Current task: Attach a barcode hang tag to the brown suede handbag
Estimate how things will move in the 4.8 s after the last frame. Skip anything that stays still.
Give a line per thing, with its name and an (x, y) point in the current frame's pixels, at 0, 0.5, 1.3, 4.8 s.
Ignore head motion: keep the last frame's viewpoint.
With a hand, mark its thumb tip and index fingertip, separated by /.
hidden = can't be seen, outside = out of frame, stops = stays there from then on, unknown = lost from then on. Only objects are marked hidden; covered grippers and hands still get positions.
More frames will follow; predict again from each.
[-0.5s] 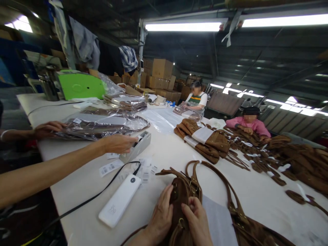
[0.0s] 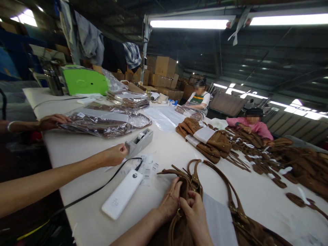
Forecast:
brown suede handbag: (213, 223) (207, 233) (203, 236) (202, 241)
left hand: (181, 199)/(181, 183) (179, 200)/(181, 188) outside outside
right hand: (181, 197)/(186, 194) (172, 197)/(177, 192) (167, 208)/(171, 200) outside

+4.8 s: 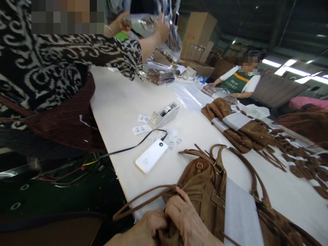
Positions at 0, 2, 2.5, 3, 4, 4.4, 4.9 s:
brown suede handbag: (231, 213) (245, 239) (248, 229) outside outside outside outside
right hand: (169, 222)/(168, 222) outside/(235, 245) outside outside outside outside outside

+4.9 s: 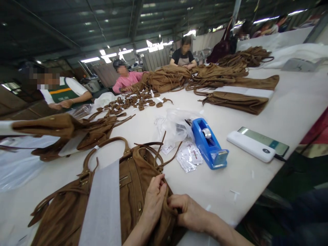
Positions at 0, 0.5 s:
right hand: (175, 223)/(177, 222) (178, 225)/(171, 220)

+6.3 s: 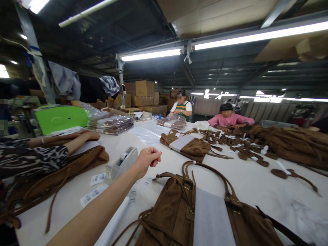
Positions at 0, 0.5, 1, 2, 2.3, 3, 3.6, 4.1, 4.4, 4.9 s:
brown suede handbag: (210, 220) (210, 220) (208, 213) (205, 210) (204, 210) (204, 197) stops
white barcode hang tag: hidden (203, 243) (204, 225) (192, 211) (187, 204) (187, 201) (188, 204) (187, 205) (189, 204) (186, 203)
left hand: (163, 153)/(159, 156) (204, 211)/(203, 212) (181, 180)/(183, 180) (180, 183)/(184, 181) (178, 178)/(180, 180) (184, 187)/(185, 189) stops

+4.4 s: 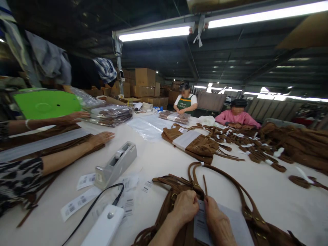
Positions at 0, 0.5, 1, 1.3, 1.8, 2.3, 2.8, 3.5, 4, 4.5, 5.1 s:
brown suede handbag: (223, 224) (223, 224) (223, 224) (223, 224) (223, 224) (223, 224) (223, 224) (223, 224) (223, 224) (223, 224) (228, 212)
white barcode hang tag: (201, 223) (198, 222) (203, 219) (203, 219) (205, 220) (205, 220) (204, 221) (204, 221) (204, 222) (204, 224) (200, 212)
left hand: (194, 203)/(198, 204) (194, 201)/(197, 204) (197, 199)/(200, 204) (197, 198)/(199, 204) (197, 199)/(200, 206) (196, 200)/(198, 206) (196, 200)/(198, 207) (196, 200)/(198, 207) (195, 201)/(197, 208) (196, 204)/(197, 208) (176, 184)/(180, 175)
right hand: (207, 204)/(204, 200) (201, 200)/(199, 202) (203, 197)/(201, 201) (205, 197)/(204, 201) (204, 196)/(203, 201) (204, 198)/(203, 202) (205, 197)/(204, 202) (204, 197)/(203, 203) (203, 198)/(203, 204) (201, 200)/(200, 207) (202, 195)/(201, 194)

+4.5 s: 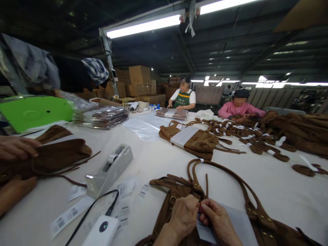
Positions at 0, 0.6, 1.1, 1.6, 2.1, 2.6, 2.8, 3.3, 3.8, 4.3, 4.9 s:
brown suede handbag: (228, 226) (229, 224) (212, 208) (204, 202) (225, 222) (224, 207) (225, 206) (223, 203) (222, 198) (221, 199) (209, 191)
white barcode hang tag: (205, 230) (200, 217) (196, 200) stops
left hand: (196, 207)/(197, 211) (173, 187)/(177, 177) (153, 178)/(153, 179) (157, 168)/(157, 174) unknown
right hand: (201, 203)/(200, 210) (202, 197)/(200, 195) (166, 181)/(163, 181) (168, 167)/(168, 171) (204, 178)/(205, 183) (190, 162)/(187, 164) (201, 164)/(198, 169) (196, 183)/(199, 184) (204, 187)/(206, 185) (206, 185)/(198, 180) (197, 184)/(193, 182)

